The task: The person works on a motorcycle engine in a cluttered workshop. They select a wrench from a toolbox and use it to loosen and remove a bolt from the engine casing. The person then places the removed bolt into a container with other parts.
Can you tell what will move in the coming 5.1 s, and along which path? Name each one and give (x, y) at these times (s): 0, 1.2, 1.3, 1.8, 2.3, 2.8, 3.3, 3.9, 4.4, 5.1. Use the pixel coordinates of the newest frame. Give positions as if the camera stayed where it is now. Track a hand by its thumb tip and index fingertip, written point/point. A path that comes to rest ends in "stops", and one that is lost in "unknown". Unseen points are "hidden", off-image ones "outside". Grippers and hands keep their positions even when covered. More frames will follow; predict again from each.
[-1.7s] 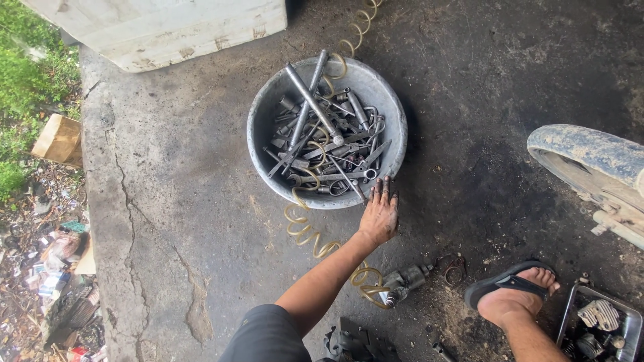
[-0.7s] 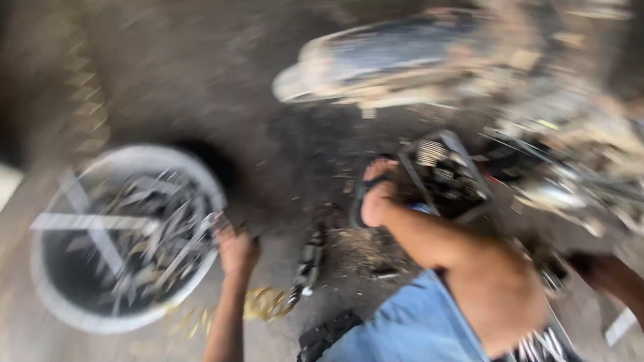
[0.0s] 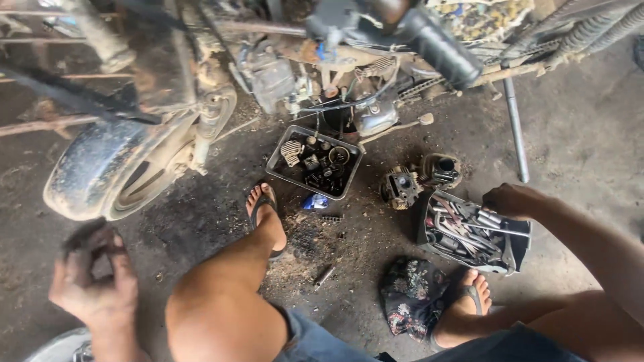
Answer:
slim metal wrench: hidden hidden hidden hidden hidden hidden (475, 171) (392, 143) stops
left hand: (111, 243)/(105, 231) (394, 195)/(402, 188) (395, 195)/(401, 188) (439, 227)/(435, 230) (437, 238)/(432, 241) (457, 233)/(454, 229) (397, 157)/(398, 165) (359, 134)/(361, 132) (365, 133)/(367, 132) (363, 135)/(365, 136)
right hand: (482, 209)/(487, 208) (466, 230)/(464, 208) (463, 231)/(463, 210) (464, 238)/(465, 206) (464, 235)/(467, 213) (478, 227)/(477, 208) (488, 180)/(474, 169) (394, 149)/(391, 153) (395, 143)/(390, 139) (390, 138)/(390, 141)

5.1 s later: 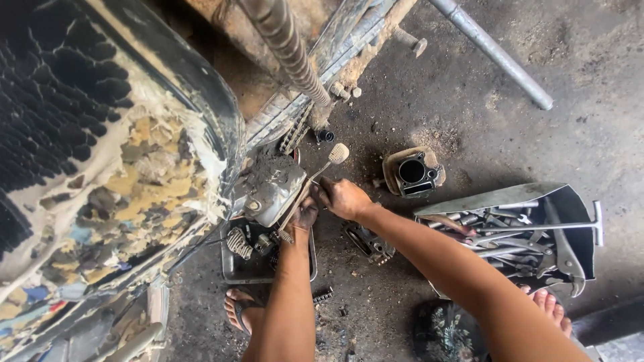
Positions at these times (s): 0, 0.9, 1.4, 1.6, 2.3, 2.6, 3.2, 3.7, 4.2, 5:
finned engine cylinder head: (368, 242) (387, 262) (377, 285) (374, 290) stops
left hand: (295, 184)/(298, 184) (332, 203)/(336, 203) (292, 191)/(296, 185) (292, 192)/(294, 185) (299, 185)/(303, 182) (296, 188)/(299, 189) (293, 192)/(295, 193) (293, 188)/(295, 187) stops
right hand: (317, 191)/(323, 186) (320, 190)/(324, 185) (323, 193)/(324, 187) (318, 193)/(321, 183) (323, 191)/(329, 193) (333, 194)/(336, 199) (320, 189)/(322, 181) (328, 194)/(335, 198) (333, 197)/(338, 197) (332, 191)/(347, 195)

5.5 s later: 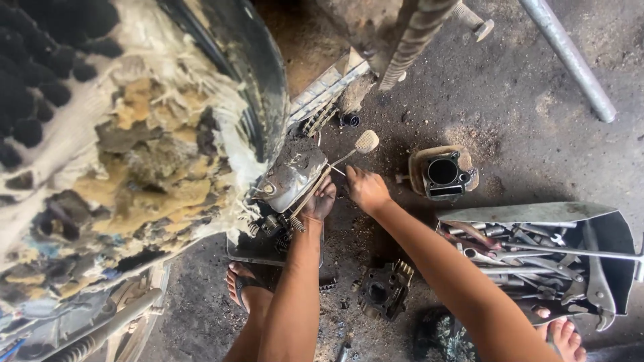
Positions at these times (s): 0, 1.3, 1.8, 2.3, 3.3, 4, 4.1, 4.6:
right hand: (355, 176)/(350, 167) (360, 183)/(373, 185) (347, 180)/(348, 184) (354, 177)/(362, 179) (341, 174)/(346, 180) (339, 176)/(342, 176) (340, 176)/(343, 176) (350, 183)/(356, 186)

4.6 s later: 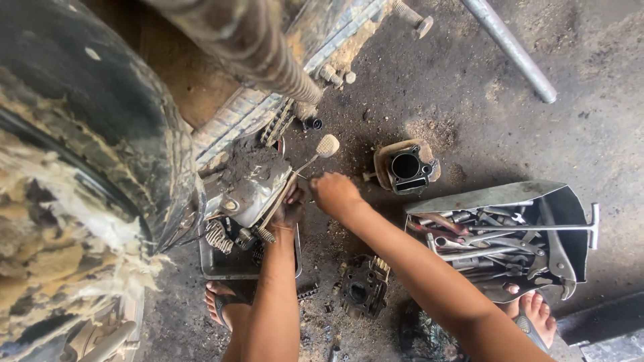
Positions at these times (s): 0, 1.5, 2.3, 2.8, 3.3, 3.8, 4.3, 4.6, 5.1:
slim metal wrench: (305, 179) (300, 171) (302, 169) (299, 174) (309, 178) (296, 168) (311, 183) (299, 176) (305, 179)
right hand: (319, 186)/(326, 189) (310, 179)/(314, 182) (316, 177)/(324, 182) (305, 184)/(312, 181) (315, 177)/(327, 180) (303, 183)/(303, 170) (326, 191)/(336, 191) (301, 177)/(310, 177) (318, 184)/(330, 190)

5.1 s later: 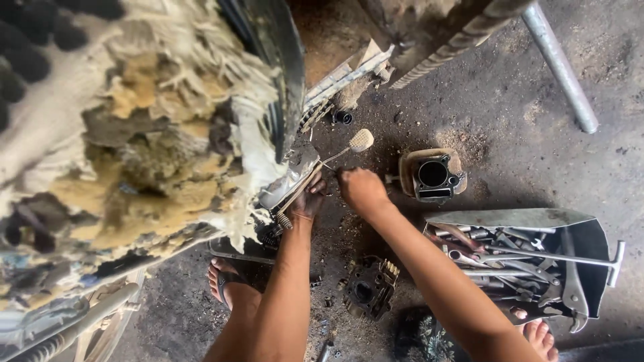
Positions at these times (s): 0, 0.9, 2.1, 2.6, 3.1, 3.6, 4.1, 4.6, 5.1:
slim metal wrench: (332, 170) (325, 160) (329, 153) (336, 173) (333, 169) (336, 141) (331, 151) (333, 168) (322, 168)
left hand: (303, 169)/(310, 166) (303, 171)/(306, 167) (343, 209)/(336, 203) (330, 206)/(324, 198) (327, 202)/(320, 194) (325, 201)/(319, 190) (324, 200)/(316, 190) (324, 201)/(318, 187) (325, 202)/(319, 186)
right hand: (345, 177)/(354, 185) (337, 174)/(342, 182) (341, 171)/(335, 164) (332, 178)/(325, 173) (327, 177)/(322, 174) (322, 147)/(319, 155) (317, 161)/(319, 147) (330, 172)/(322, 169) (329, 168)/(319, 154)

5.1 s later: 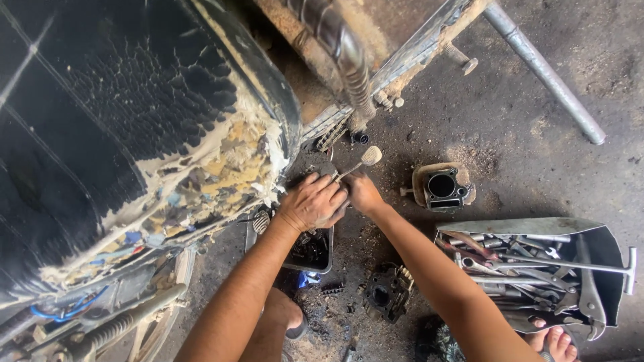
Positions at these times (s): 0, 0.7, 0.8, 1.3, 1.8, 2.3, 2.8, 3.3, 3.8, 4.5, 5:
slim metal wrench: (343, 180) (353, 183) (354, 185) (349, 169) (354, 183) (348, 171) (353, 185) (352, 167) (355, 185) (350, 158) (353, 161)
right hand: (349, 180)/(340, 168) (352, 191)/(346, 180) (349, 187)/(343, 180) (350, 177)/(348, 169) (349, 188)/(345, 180) (353, 183)/(350, 178) (350, 188)/(346, 179) (349, 178)/(352, 168) (350, 185)/(346, 182) (346, 169)/(351, 165) (346, 177)/(346, 164)

